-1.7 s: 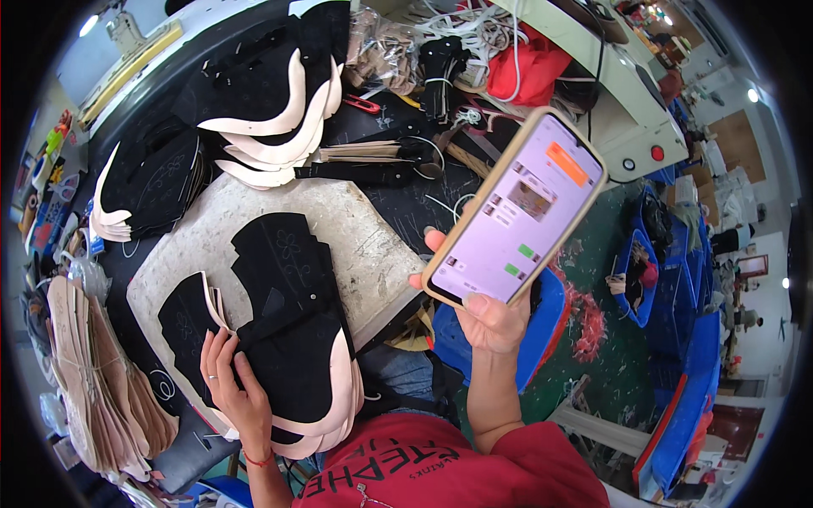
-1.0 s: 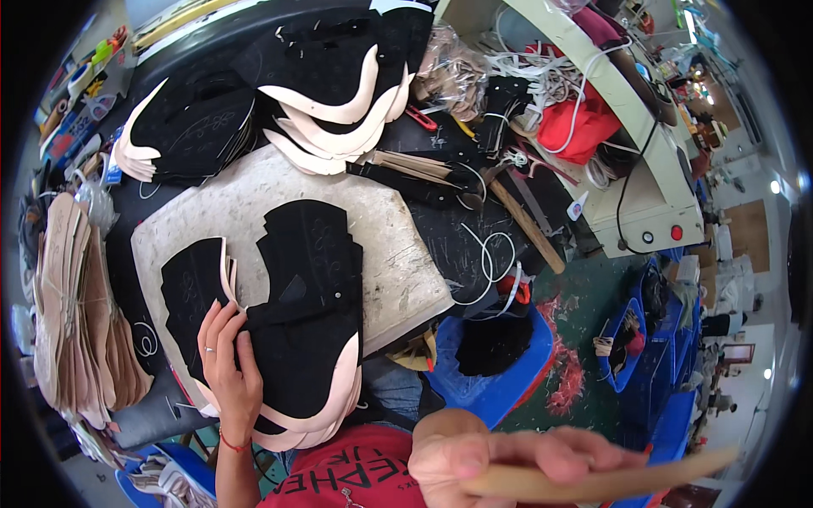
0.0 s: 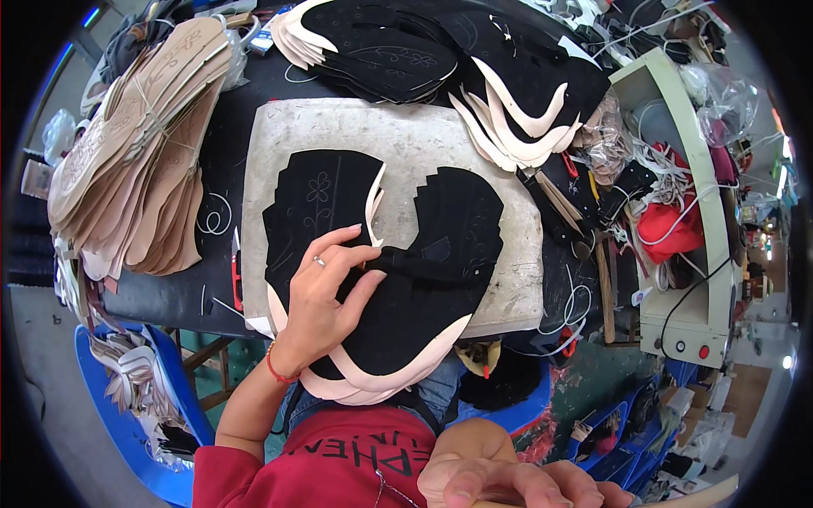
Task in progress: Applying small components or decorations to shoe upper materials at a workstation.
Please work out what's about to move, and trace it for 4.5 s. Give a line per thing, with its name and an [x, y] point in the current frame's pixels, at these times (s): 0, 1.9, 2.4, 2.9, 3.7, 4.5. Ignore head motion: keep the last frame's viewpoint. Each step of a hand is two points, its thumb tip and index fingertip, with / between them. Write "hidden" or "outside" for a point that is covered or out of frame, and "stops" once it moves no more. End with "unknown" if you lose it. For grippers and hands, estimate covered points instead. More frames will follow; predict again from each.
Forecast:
smartphone in tan case: [680, 498] hidden hidden outside [608, 451] [607, 277]
black strap: [426, 267] hidden [425, 265] [422, 267] [405, 267] [433, 266]

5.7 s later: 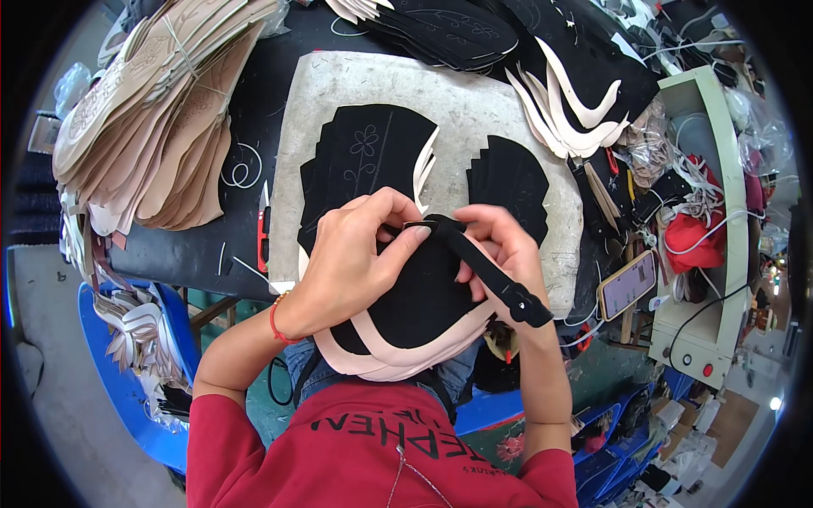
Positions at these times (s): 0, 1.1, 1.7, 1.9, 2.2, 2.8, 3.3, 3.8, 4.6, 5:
black shoe upper with pink trim: [417, 286] [386, 261] [381, 262] [381, 261] [380, 260] [381, 261] [385, 264] [388, 268] [392, 266] [430, 259]
black strap: [489, 269] [440, 221] [438, 222] [438, 222] [436, 219] [436, 220] [437, 223] [438, 225] [442, 223] [479, 208]
left hand: [416, 229]/[407, 221] [403, 225]/[395, 216] [399, 225]/[394, 207] [396, 225]/[391, 207] [393, 224]/[387, 207] [393, 225]/[385, 207] [390, 222]/[384, 211] [390, 221]/[383, 211] [396, 221]/[388, 210] [412, 214]/[407, 196]
right hand: [463, 241]/[455, 224] [594, 331]/[605, 314] [598, 331]/[609, 316] [601, 333]/[610, 317] [600, 331]/[606, 315] [605, 328]/[613, 313] [628, 306]/[631, 293] [628, 307]/[630, 294] [638, 291]/[643, 274] [554, 295]/[570, 282]

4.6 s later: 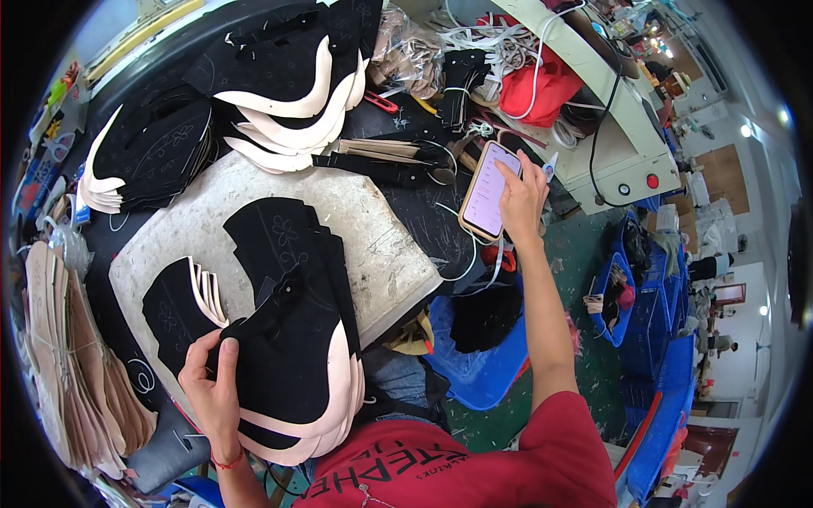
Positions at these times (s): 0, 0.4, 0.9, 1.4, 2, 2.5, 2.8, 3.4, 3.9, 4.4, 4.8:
black shoe upper with pink trim: [280, 356] [287, 336] [279, 345] [286, 334] outside [284, 49] stops
black shoe upper with pink trim: hidden hidden hidden hidden [281, 367] [281, 367] [281, 367] [281, 367] [280, 403] [286, 391] [277, 403]
black strap: [264, 309] [261, 285] [256, 301] [253, 281] hidden hidden hidden hidden hidden hidden hidden
black strap: hidden hidden hidden hidden hidden [367, 147] [326, 154] [351, 137] [279, 356] [292, 335] [280, 344]
left hand: [229, 341]/[224, 335] [221, 337]/[214, 324] [226, 342]/[218, 329] [217, 334]/[216, 315] [309, 393]/[271, 346] [323, 372]/[279, 330] [263, 371]/[241, 347] [280, 370]/[270, 354] [272, 367]/[290, 371] [273, 367]/[262, 338] [266, 362]/[264, 345]
right hand: [510, 181]/[501, 162] [390, 285]/[394, 262] [509, 185]/[501, 165] [349, 322]/[358, 293] outside [376, 133]/[381, 125] [345, 157]/[342, 146] [362, 130]/[348, 102] [295, 373]/[269, 352] [297, 341]/[295, 343] [287, 353]/[282, 348]

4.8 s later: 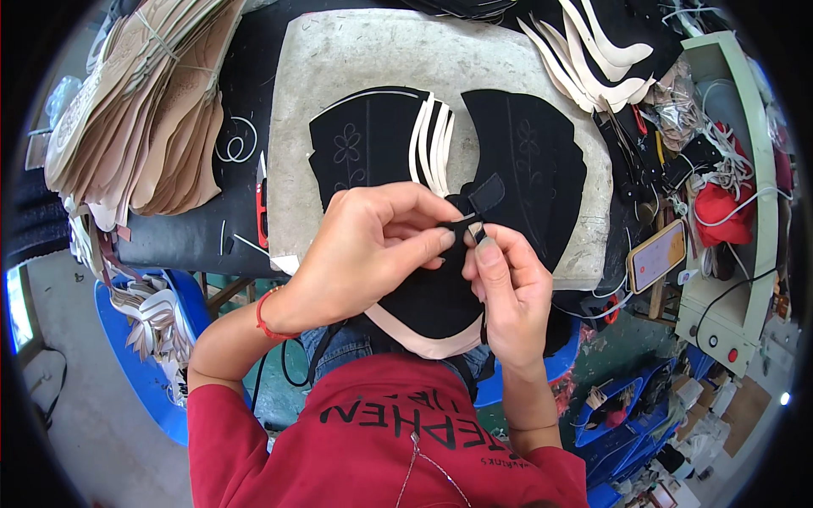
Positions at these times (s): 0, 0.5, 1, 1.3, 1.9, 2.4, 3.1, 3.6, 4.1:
black shoe upper with pink trim: [432, 290] [430, 276] [438, 281] [441, 277] [438, 274] [431, 279] [434, 282] [428, 288] [422, 296]
black strap: [475, 234] [463, 244] [509, 236] [484, 222] [493, 250] [465, 220] [447, 221] [463, 227] [467, 229]
left hand: [445, 238]/[449, 219] [447, 241]/[459, 216] [452, 219]/[458, 206] [438, 215]/[454, 199] [438, 216]/[449, 204] [436, 221]/[445, 210] [429, 214]/[455, 205] [439, 218]/[457, 215] [454, 231]/[461, 229]
right hand: [481, 248]/[466, 237] [458, 246]/[481, 229] [468, 231]/[468, 224] [453, 223]/[457, 221] [505, 260]/[495, 218] [476, 224]/[481, 211] [470, 237]/[469, 222] [484, 236]/[488, 222] [474, 247]/[482, 236]

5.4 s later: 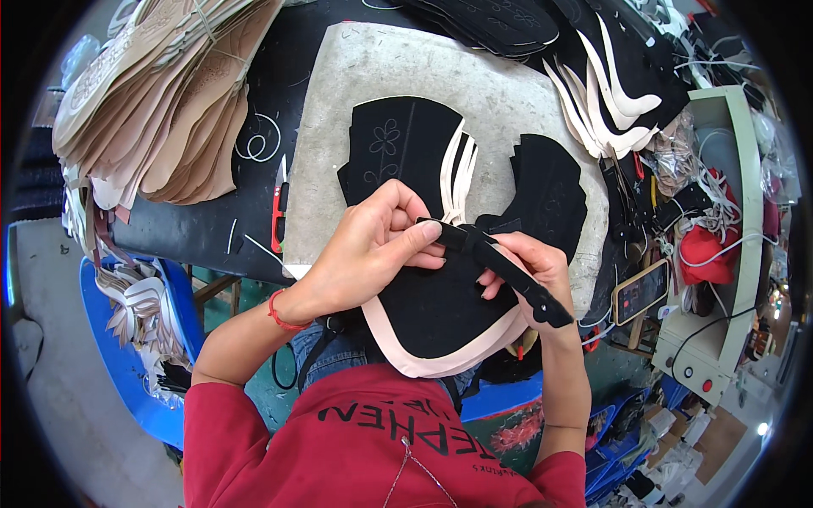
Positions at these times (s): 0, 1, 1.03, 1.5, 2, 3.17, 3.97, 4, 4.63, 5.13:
smartphone in tan case: [640, 293] [640, 293] [640, 293] [640, 293] [640, 293] [640, 293] [640, 293] [640, 293] [645, 292] [629, 281]
black shoe upper with pink trim: [438, 298] [445, 298] [444, 299] [448, 297] [718, 79] [737, 80] hidden hidden hidden hidden
black strap: [502, 267] [503, 224] [501, 224] [464, 236] hidden hidden hidden hidden hidden hidden
black strap: hidden hidden hidden hidden hidden hidden [573, 147] [528, 148] [447, 247] [462, 252]
left hand: [437, 229]/[427, 218] [451, 243]/[457, 225] [452, 242]/[458, 224] [449, 251]/[447, 208] [435, 300]/[467, 261] [428, 304]/[455, 266] [442, 275]/[468, 235] [450, 266]/[471, 226] [410, 242]/[405, 225] [518, 284]/[548, 261]
right hand: [494, 254]/[477, 243] [482, 261]/[473, 246] [482, 263]/[473, 247] [480, 252]/[495, 231] unknown

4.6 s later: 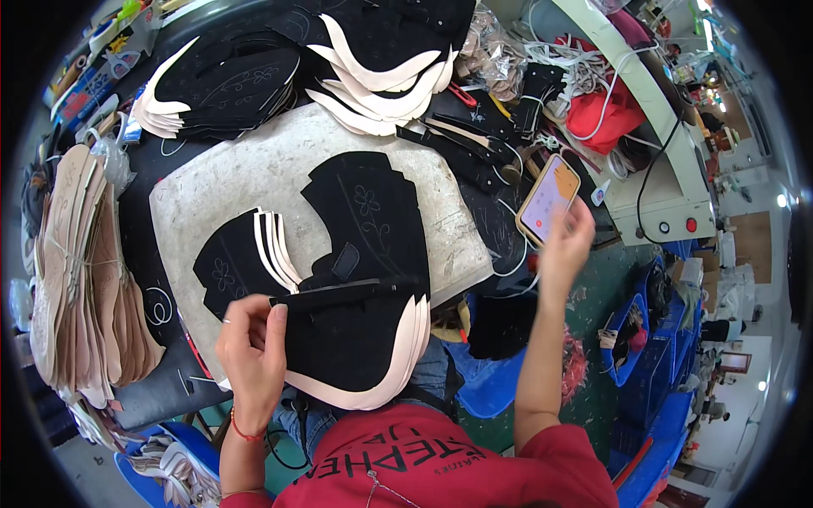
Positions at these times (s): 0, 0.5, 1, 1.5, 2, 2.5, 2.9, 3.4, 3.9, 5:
smartphone in tan case: [549, 201] [541, 198] [505, 383] outside outside stops
black shoe upper with pink trim: [343, 337] [343, 337] [343, 337] [343, 337] [343, 337] [343, 337] [343, 337] [337, 339] [336, 344] [331, 348]
black strap: [346, 292] [361, 287] [361, 287] [361, 287] [285, 296] [299, 344] [317, 283] [303, 283] [305, 280] [297, 293]
left hand: [281, 319]/[273, 308] [373, 299]/[371, 267] [440, 384]/[512, 356] [514, 478]/outside [313, 358]/[303, 339] [300, 342]/[310, 345] [310, 320]/[303, 275] [307, 302]/[309, 281] [310, 297]/[308, 280] [307, 289]/[301, 278]
right hand: [559, 207]/[574, 200] [567, 211]/[553, 207] [524, 443]/[587, 384] [352, 330]/[361, 316] [293, 282]/[287, 268] [328, 371]/[337, 347] [341, 294]/[342, 293] [333, 293]/[329, 293] [330, 292]/[325, 291] [318, 304]/[330, 297]

